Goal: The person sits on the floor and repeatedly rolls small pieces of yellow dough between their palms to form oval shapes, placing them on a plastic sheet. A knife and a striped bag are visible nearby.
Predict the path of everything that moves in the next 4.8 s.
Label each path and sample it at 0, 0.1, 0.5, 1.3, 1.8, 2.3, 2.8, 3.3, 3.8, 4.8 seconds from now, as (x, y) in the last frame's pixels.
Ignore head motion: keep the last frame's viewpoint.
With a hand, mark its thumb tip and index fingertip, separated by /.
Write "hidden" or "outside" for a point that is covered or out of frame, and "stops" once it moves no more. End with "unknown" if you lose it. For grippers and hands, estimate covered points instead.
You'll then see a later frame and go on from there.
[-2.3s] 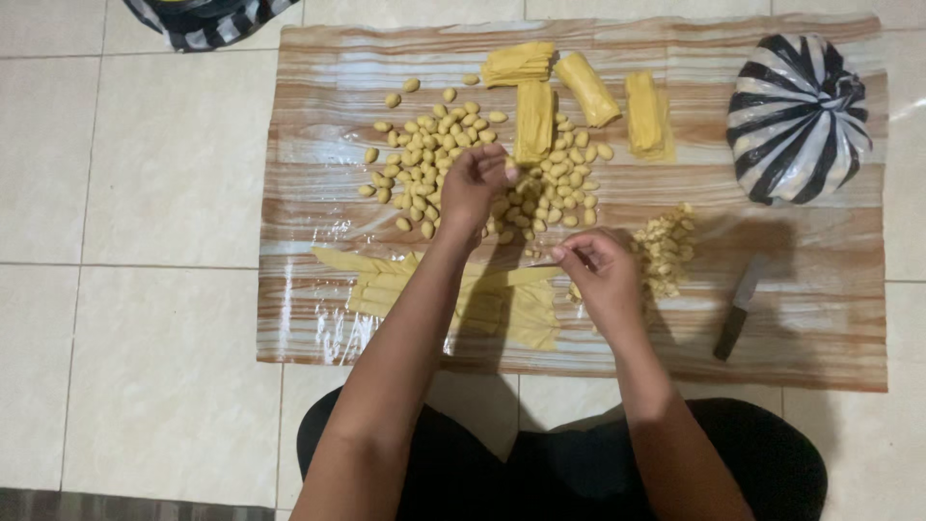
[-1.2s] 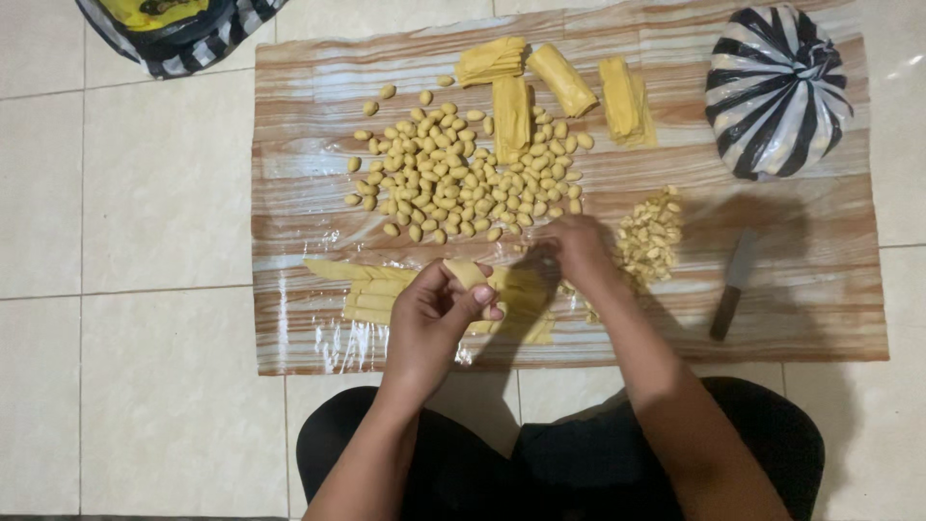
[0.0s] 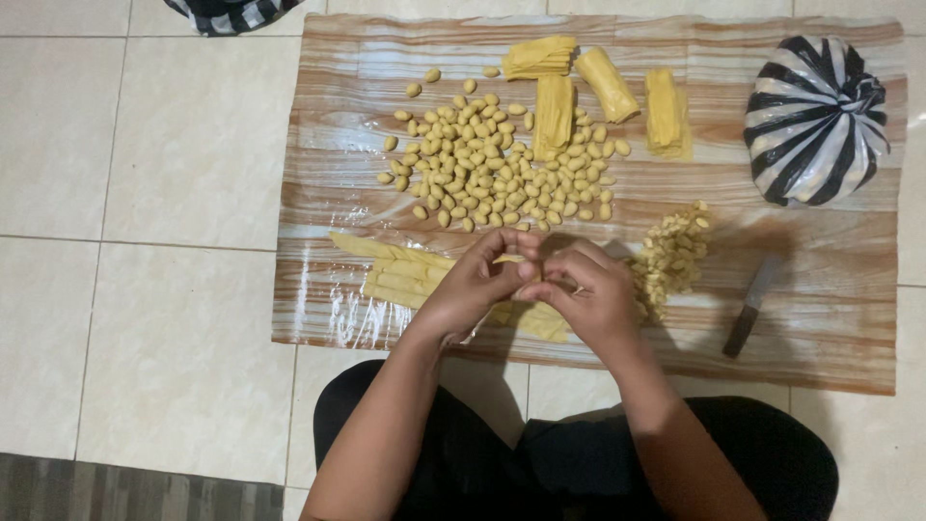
small yellow dough oval: hidden hidden hidden hidden hidden hidden hidden hidden (540, 260) (554, 277)
left hand: (536, 269)/(539, 252) (531, 264)/(527, 245) (537, 276)/(542, 260) (533, 270)/(537, 266) (536, 273)/(538, 260) (543, 285)/(550, 230) (534, 242)/(538, 243) (554, 291)/(542, 267) (546, 277)/(540, 255) (548, 280)/(558, 261)
right hand: (527, 285)/(538, 264) (527, 293)/(535, 259) (542, 272)/(546, 253) (543, 278)/(547, 269) (535, 278)/(545, 273) (543, 282)/(551, 277) (700, 217)/(698, 201) (648, 219)/(650, 217) (545, 274)/(556, 255) (560, 289)/(562, 257)

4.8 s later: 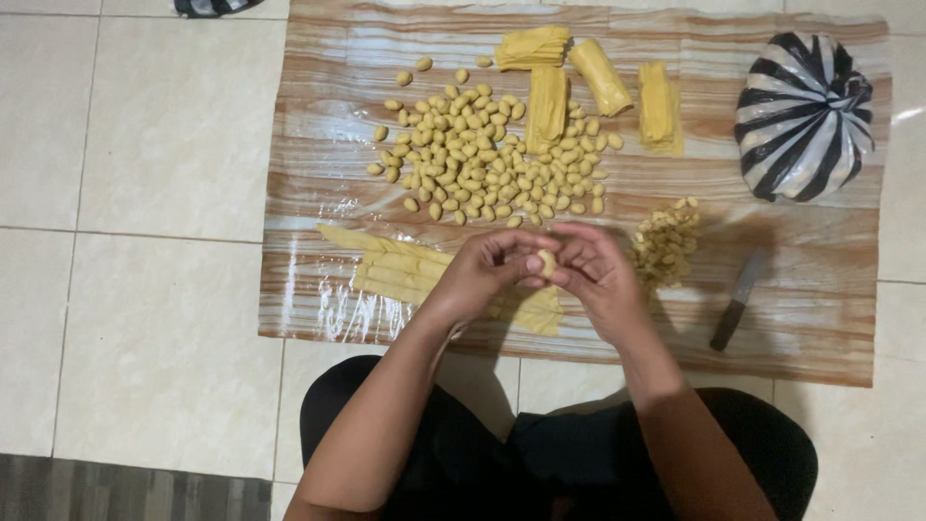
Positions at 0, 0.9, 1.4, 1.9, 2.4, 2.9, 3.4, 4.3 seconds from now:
long yellow dough strip: hidden hidden (555, 264) (560, 274) (543, 243) (533, 231) hidden hidden
left hand: (540, 265)/(550, 246) (542, 256)/(536, 259) (564, 284)/(562, 274) (566, 287)/(558, 287) (552, 268)/(533, 260) (548, 248)/(532, 219) (557, 281)/(557, 265) (542, 269)/(545, 243)
right hand: (551, 275)/(553, 243) (541, 284)/(543, 278) (654, 202)/(655, 204) (679, 204)/(682, 207) (658, 210)/(662, 216) (552, 254)/(552, 244) (544, 285)/(557, 273) (547, 287)/(544, 246)

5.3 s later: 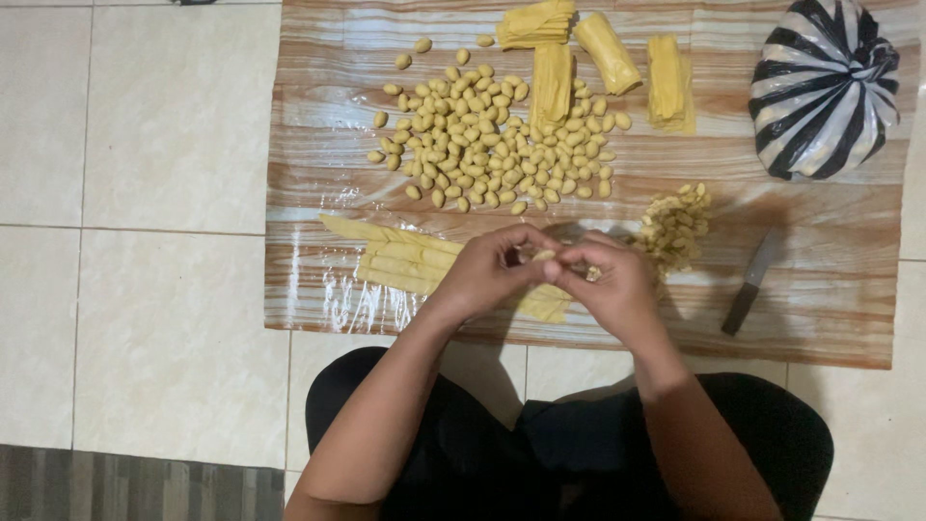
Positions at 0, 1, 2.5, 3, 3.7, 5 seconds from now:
long yellow dough strip: hidden (550, 240) hidden hidden hidden (521, 217)
small yellow dough oval: hidden hidden (550, 269) (528, 266) hidden hidden
left hand: (552, 267)/(553, 253) (514, 218)/(517, 195) (542, 277)/(541, 262) (530, 264)/(529, 239) (533, 235)/(538, 218) (532, 234)/(513, 205)
right hand: (546, 274)/(554, 267) (597, 246)/(602, 244) (547, 274)/(550, 264) (530, 277)/(530, 255) (539, 269)/(541, 265) (545, 233)/(543, 224)

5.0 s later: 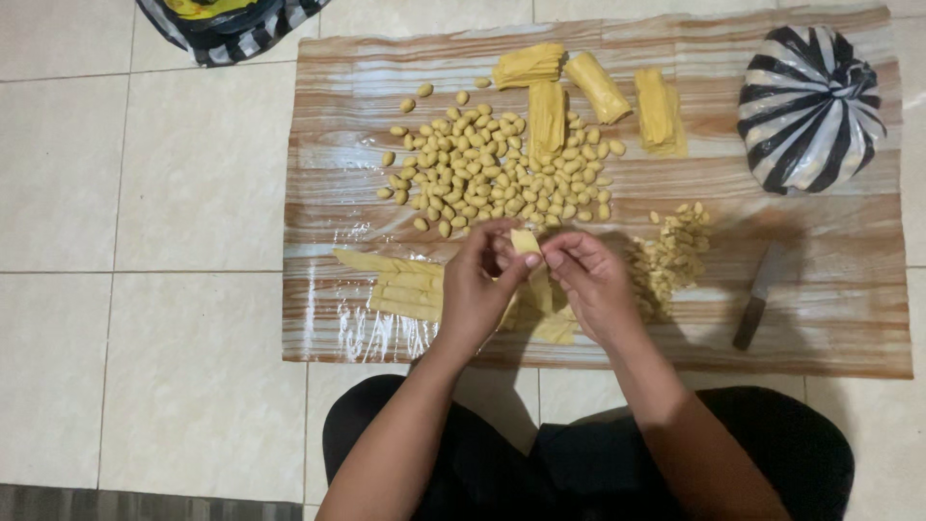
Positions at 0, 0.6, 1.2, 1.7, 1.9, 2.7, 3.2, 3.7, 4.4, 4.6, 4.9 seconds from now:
long yellow dough strip: (527, 246) hidden hidden hidden hidden hidden (533, 263) (532, 276) hidden hidden hidden
left hand: (537, 262)/(518, 235) (539, 275)/(534, 258) (546, 298)/(551, 269) (539, 288)/(536, 282) (542, 293)/(546, 282) (534, 258)/(525, 216) (543, 277)/(525, 271) (531, 253)/(517, 236) (537, 275)/(534, 260) (541, 289)/(543, 278) (545, 277)/(546, 255)
right hand: (552, 260)/(550, 251) (531, 305)/(542, 273) (551, 291)/(546, 259) (550, 294)/(553, 285) (556, 290)/(555, 287) (553, 295)/(560, 292) (652, 238)/(646, 230) (542, 277)/(543, 261) (549, 302)/(550, 279) (557, 287)/(557, 279) (557, 289)/(557, 278)

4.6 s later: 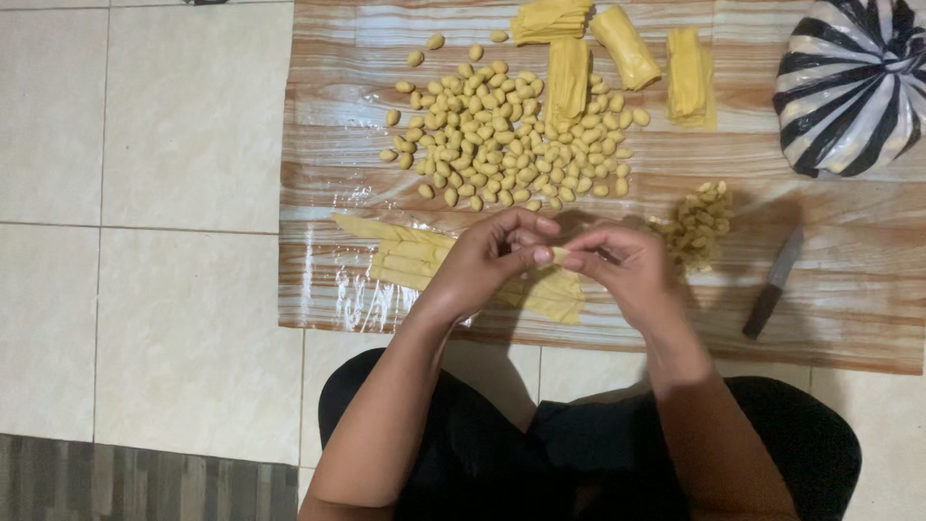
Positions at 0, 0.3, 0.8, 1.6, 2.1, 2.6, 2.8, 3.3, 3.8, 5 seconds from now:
small yellow dough oval: hidden hidden hidden hidden (557, 231) (557, 264) (550, 267) (561, 258) (555, 254) (552, 248)
left hand: (548, 259)/(550, 247) (554, 246)/(556, 223) (555, 228)/(550, 171) (532, 254)/(523, 229) (559, 242)/(551, 223) (551, 245)/(550, 213) (557, 261)/(552, 246) (548, 250)/(551, 225) (557, 263)/(558, 246) (546, 245)/(561, 238)
right hand: (565, 257)/(566, 248) (565, 259)/(566, 247) (583, 243)/(590, 239) (581, 251)/(584, 240) (555, 248)/(565, 231) (553, 266)/(562, 243) (564, 264)/(564, 252) (569, 252)/(576, 243) (566, 256)/(576, 246) (578, 251)/(593, 239)

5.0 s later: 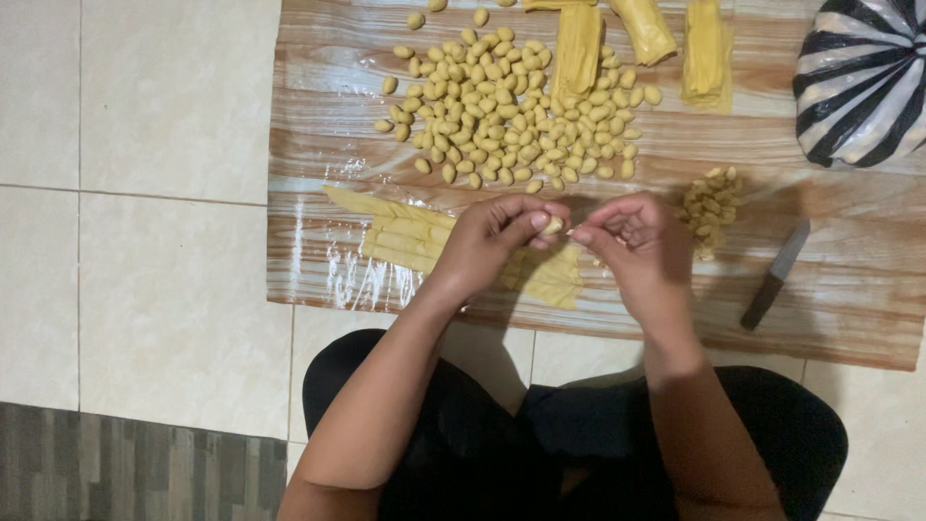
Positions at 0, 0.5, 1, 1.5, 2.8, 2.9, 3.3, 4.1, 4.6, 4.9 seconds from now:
long yellow dough strip: (383, 208) (383, 208) (383, 208) (383, 208) (399, 206) (406, 209) (406, 213) (327, 353) outside outside
left hand: (547, 221)/(562, 215) (579, 231)/(591, 222) (558, 218)/(556, 171) (273, 170)/(270, 151) (329, 148)/(329, 139) (382, 195)/(380, 182) (406, 204)/(400, 198) (424, 180)/(443, 188) outside outside
right hand: (580, 229)/(595, 217) (581, 228)/(600, 208) (569, 237)/(577, 215) (614, 163)/(609, 166) (477, 201)/(479, 194) (483, 203)/(487, 196) (470, 200)/(470, 198) (487, 167)/(494, 116) (350, 181)/(349, 177) (367, 209)/(366, 204)

